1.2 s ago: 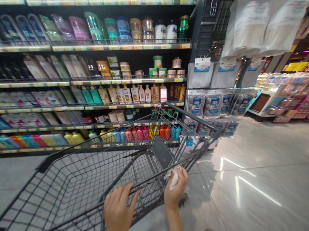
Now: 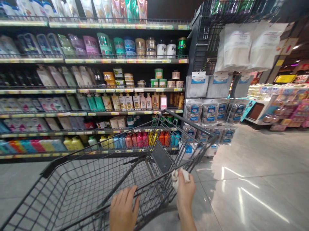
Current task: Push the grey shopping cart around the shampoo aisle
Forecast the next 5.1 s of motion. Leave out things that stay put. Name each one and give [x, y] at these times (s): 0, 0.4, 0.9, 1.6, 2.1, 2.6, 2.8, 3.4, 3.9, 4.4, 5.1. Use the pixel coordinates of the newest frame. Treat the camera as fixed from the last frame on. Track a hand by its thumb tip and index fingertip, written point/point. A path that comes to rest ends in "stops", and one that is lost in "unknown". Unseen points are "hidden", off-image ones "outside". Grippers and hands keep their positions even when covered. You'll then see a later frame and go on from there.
crumpled white wipe: [179, 177] [182, 174] [175, 183] [164, 199] [172, 184] [173, 185] [167, 191] [161, 199] [171, 187] [169, 188] [161, 201]
left hand: [135, 194]/[136, 187] [137, 197]/[137, 188] [140, 200]/[140, 189] [141, 200]/[141, 188] [141, 201]/[141, 187] [142, 203]/[141, 189] stops
right hand: [180, 168]/[181, 171] [183, 172]/[186, 170] [175, 186]/[177, 182] [169, 189]/[168, 194] [172, 178]/[173, 178] [171, 183]/[175, 180] [167, 190]/[168, 186] [162, 203]/[161, 196] [169, 180]/[172, 182] [169, 184]/[171, 183] [162, 205]/[159, 199]

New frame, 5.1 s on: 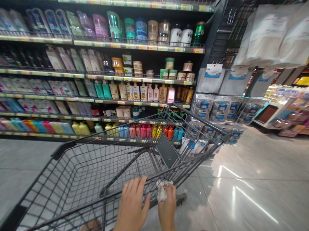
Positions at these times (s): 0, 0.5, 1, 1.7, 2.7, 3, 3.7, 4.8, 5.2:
crumpled white wipe: [163, 191] [161, 190] [158, 192] [153, 194] [150, 198] [148, 204] [157, 191] [150, 201] [148, 196]
left hand: [145, 191]/[147, 178] [130, 191]/[136, 176] [121, 195]/[122, 185] [126, 197]/[126, 189] [124, 194]/[128, 187] [124, 193]/[130, 187] [125, 194]/[132, 185] stops

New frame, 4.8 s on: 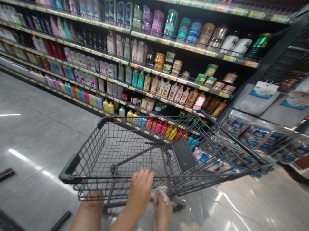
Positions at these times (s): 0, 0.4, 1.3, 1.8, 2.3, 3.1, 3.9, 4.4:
grey wire shopping cart: [151, 160] [151, 160] [152, 161] [152, 160] [152, 160] [152, 161] [158, 155] [162, 155]
crumpled white wipe: [161, 194] [164, 189] [158, 193] [155, 191] [152, 194] [162, 189] [174, 177] [172, 174]
left hand: [149, 178]/[154, 174] [149, 178]/[155, 175] [150, 180]/[155, 175] [146, 178]/[149, 171] [136, 176]/[136, 173] [138, 176]/[139, 174] [151, 169]/[150, 170] [153, 170]/[156, 167]
right hand: [158, 190]/[159, 192] [165, 185]/[164, 184] [157, 191]/[158, 192] [155, 191]/[155, 191] [152, 193]/[155, 191] [161, 182]/[161, 182] [175, 174]/[177, 170] [165, 179]/[177, 169]

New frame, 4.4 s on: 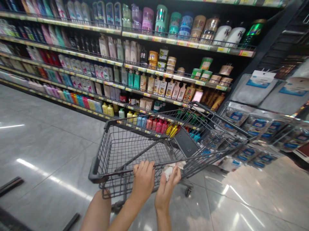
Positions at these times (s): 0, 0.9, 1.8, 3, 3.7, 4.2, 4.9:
crumpled white wipe: [171, 170] [162, 172] [157, 176] [169, 172] [161, 178] [167, 172] [158, 178]
left hand: [152, 168]/[155, 164] [148, 173]/[155, 164] [147, 175]/[155, 164] [133, 175]/[137, 168] [136, 176]/[140, 168] [137, 176]/[141, 168] [140, 178]/[143, 169]
right hand: [165, 176]/[176, 165] [159, 175]/[159, 171] [152, 178]/[151, 177] [171, 172]/[172, 169] [161, 178]/[163, 176] [169, 170]/[169, 168] [158, 179]/[159, 174]

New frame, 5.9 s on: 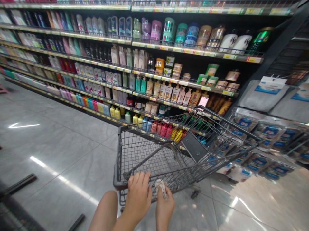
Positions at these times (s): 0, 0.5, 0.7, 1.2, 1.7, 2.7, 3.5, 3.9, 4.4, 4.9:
crumpled white wipe: [161, 187] [160, 187] [163, 186] [164, 184] [160, 185] [158, 189] [153, 191] [156, 189] [153, 188] [149, 189]
left hand: [147, 183]/[151, 174] [147, 184]/[151, 174] [147, 184]/[151, 174] [147, 185]/[151, 175] [143, 190]/[151, 175] [142, 190]/[150, 175] [137, 184]/[142, 176] [136, 184]/[144, 175] [136, 187]/[145, 175] [137, 189]/[143, 177]
right hand: [160, 187]/[161, 186] [161, 182]/[160, 183] [165, 180]/[164, 181] [161, 180]/[163, 178] [156, 190]/[155, 183] [157, 189]/[159, 187] [153, 184]/[154, 189] [159, 181]/[158, 186] [151, 187]/[151, 185] [146, 194]/[146, 190]

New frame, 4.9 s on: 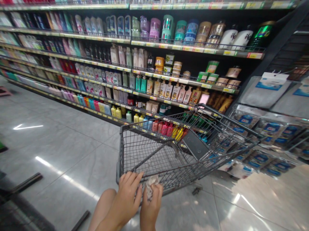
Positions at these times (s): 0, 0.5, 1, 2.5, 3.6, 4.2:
crumpled white wipe: [151, 185] [152, 194] [154, 191] [148, 187] [142, 191] [136, 180]
left hand: [140, 185]/[145, 174] [135, 182]/[144, 175] [136, 182]/[143, 175] [128, 183]/[129, 184] [129, 181]/[130, 183] [128, 182]/[131, 181]
right hand: [148, 190]/[149, 187] [150, 193]/[151, 194] [156, 185]/[156, 191] [144, 186]/[147, 186] [140, 196]/[140, 191] [139, 192]/[137, 184]

